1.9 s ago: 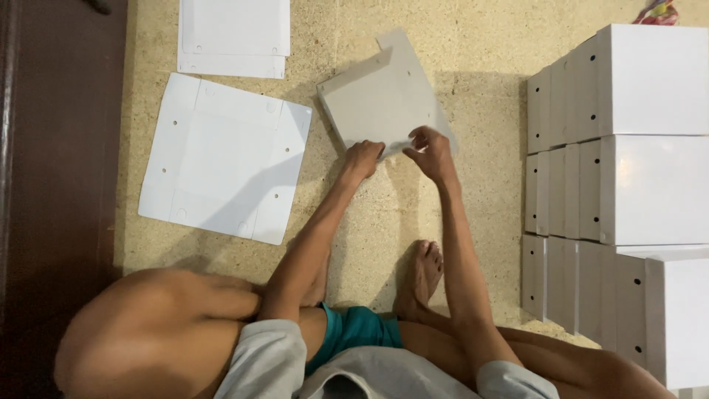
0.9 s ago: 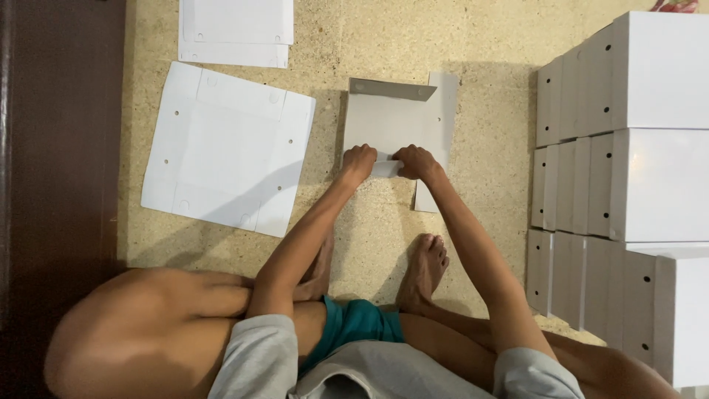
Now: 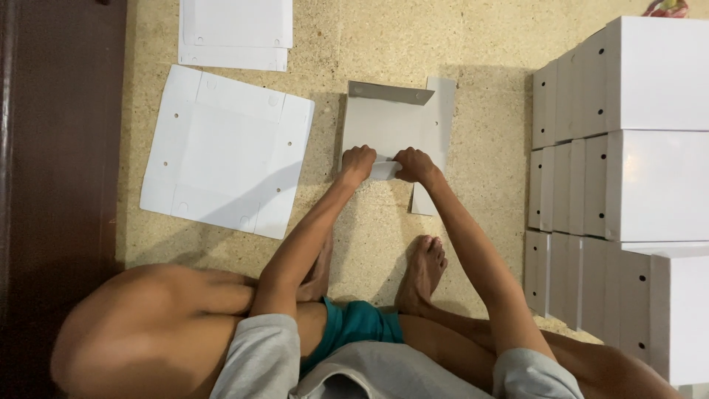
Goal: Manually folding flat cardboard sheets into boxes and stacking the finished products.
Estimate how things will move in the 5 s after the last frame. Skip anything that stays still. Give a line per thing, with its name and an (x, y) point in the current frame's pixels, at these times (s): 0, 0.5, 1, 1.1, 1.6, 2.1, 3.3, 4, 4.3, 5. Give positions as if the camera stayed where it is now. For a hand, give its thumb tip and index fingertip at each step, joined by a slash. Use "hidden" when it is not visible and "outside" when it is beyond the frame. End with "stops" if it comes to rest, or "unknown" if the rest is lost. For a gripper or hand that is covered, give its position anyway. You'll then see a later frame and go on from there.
grey-lined cardboard box with holes: (392, 133) (400, 131) (401, 98) (399, 97) (401, 94) (388, 92) (387, 106) (384, 114) stops
left hand: (365, 161)/(366, 166) (368, 150)/(371, 151) (365, 134)/(336, 124) (362, 147)/(333, 127) (345, 148)/(341, 131) (364, 145)/(347, 126) (347, 132)/(342, 131) (349, 139)/(339, 128) (347, 141)/(343, 136) (353, 135)/(342, 137)
right hand: (398, 177)/(396, 165) (395, 173)/(394, 160) (438, 124)/(435, 122) (455, 128)/(466, 124) (447, 144)/(472, 134) (433, 139)/(441, 135) (426, 135)/(430, 143) (415, 145)/(421, 149) (414, 145)/(422, 148) (401, 124)/(420, 110)

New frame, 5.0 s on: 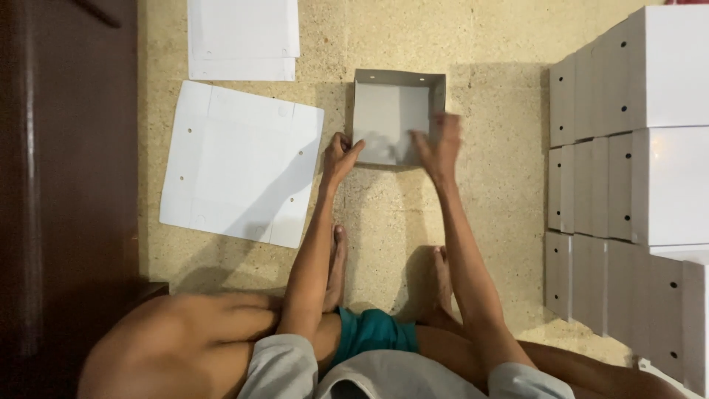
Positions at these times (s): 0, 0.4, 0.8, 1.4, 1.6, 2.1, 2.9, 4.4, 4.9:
grey-lined cardboard box with holes: (398, 119) (399, 117) (402, 115) (402, 115) (401, 115) (403, 110) (399, 113) (388, 107) (440, 116)
left hand: (361, 143)/(350, 145) (364, 138)/(351, 151) (350, 142)/(353, 149) (356, 148)/(355, 155) (357, 149)/(354, 156) (362, 150)/(358, 151) (354, 141)/(346, 136) (421, 157)/(424, 149) (439, 174)/(448, 171)
right hand: (410, 131)/(429, 116) (357, 163)/(362, 156) (361, 159)/(359, 149) (358, 159)/(360, 149) (359, 159)/(361, 151) (364, 158)/(364, 152) (361, 165)/(354, 150) (425, 154)/(428, 150) (452, 170)/(450, 173)

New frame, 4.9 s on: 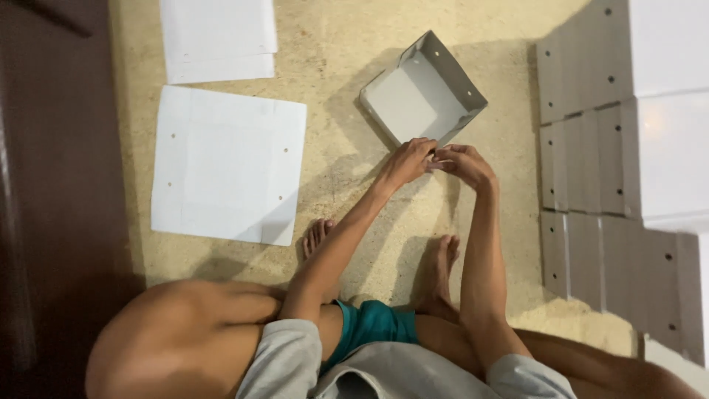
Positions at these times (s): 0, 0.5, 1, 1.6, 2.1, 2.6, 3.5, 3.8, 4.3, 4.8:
grey-lined cardboard box with holes: (423, 98) (487, 109) (480, 101) (485, 87) (502, 86) stops
square white and grey cardboard lid sheet: (218, 24) (218, 24) (218, 24) (218, 24) (218, 24) (218, 24) (212, 2) outside outside (390, 107)
left hand: (425, 158)/(433, 154) (447, 143)/(469, 123) (448, 134)/(439, 104) (450, 124)/(457, 92) outside (173, 49)/(162, 52) (195, 53)/(184, 53) (189, 44)/(171, 54) (224, 35)/(217, 34) (351, 130)/(337, 111)
right hand: (437, 152)/(436, 155) (474, 125)/(486, 117) (446, 115)/(447, 94) (453, 102)/(453, 84) (424, 56)/(422, 47) (332, 50)/(331, 51) (264, 36)/(275, 36) (245, 26)/(254, 21) (328, 18)/(319, 1) (435, 139)/(438, 125)

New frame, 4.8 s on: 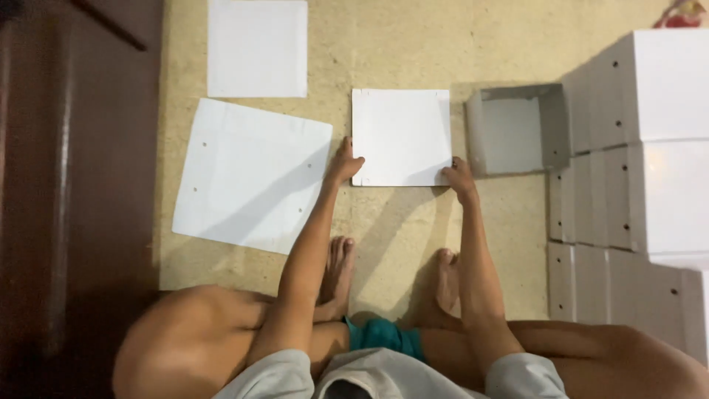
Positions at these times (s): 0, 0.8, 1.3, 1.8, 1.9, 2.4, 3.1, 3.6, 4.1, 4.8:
square white and grey cardboard lid sheet: (401, 137) (394, 159) (412, 131) (387, 172) (388, 175) (386, 173) (373, 184) (383, 176) (391, 176) (397, 174)
left hand: (362, 155)/(349, 136) (338, 163)/(328, 150) (386, 106)/(380, 100) (346, 148)/(336, 129) (346, 151)/(337, 131) (346, 153)/(346, 133) (385, 132)/(393, 130) (427, 137)/(423, 132) (437, 137)/(437, 132) (442, 138)/(440, 133)
right hand: (441, 171)/(444, 158) (438, 186)/(442, 173) (435, 170)/(432, 145) (363, 205)/(360, 198) (365, 204)/(362, 198) (369, 172)/(365, 159) (409, 146)/(406, 138) (432, 150)/(430, 140) (444, 138)/(442, 138) (447, 136)/(445, 138)

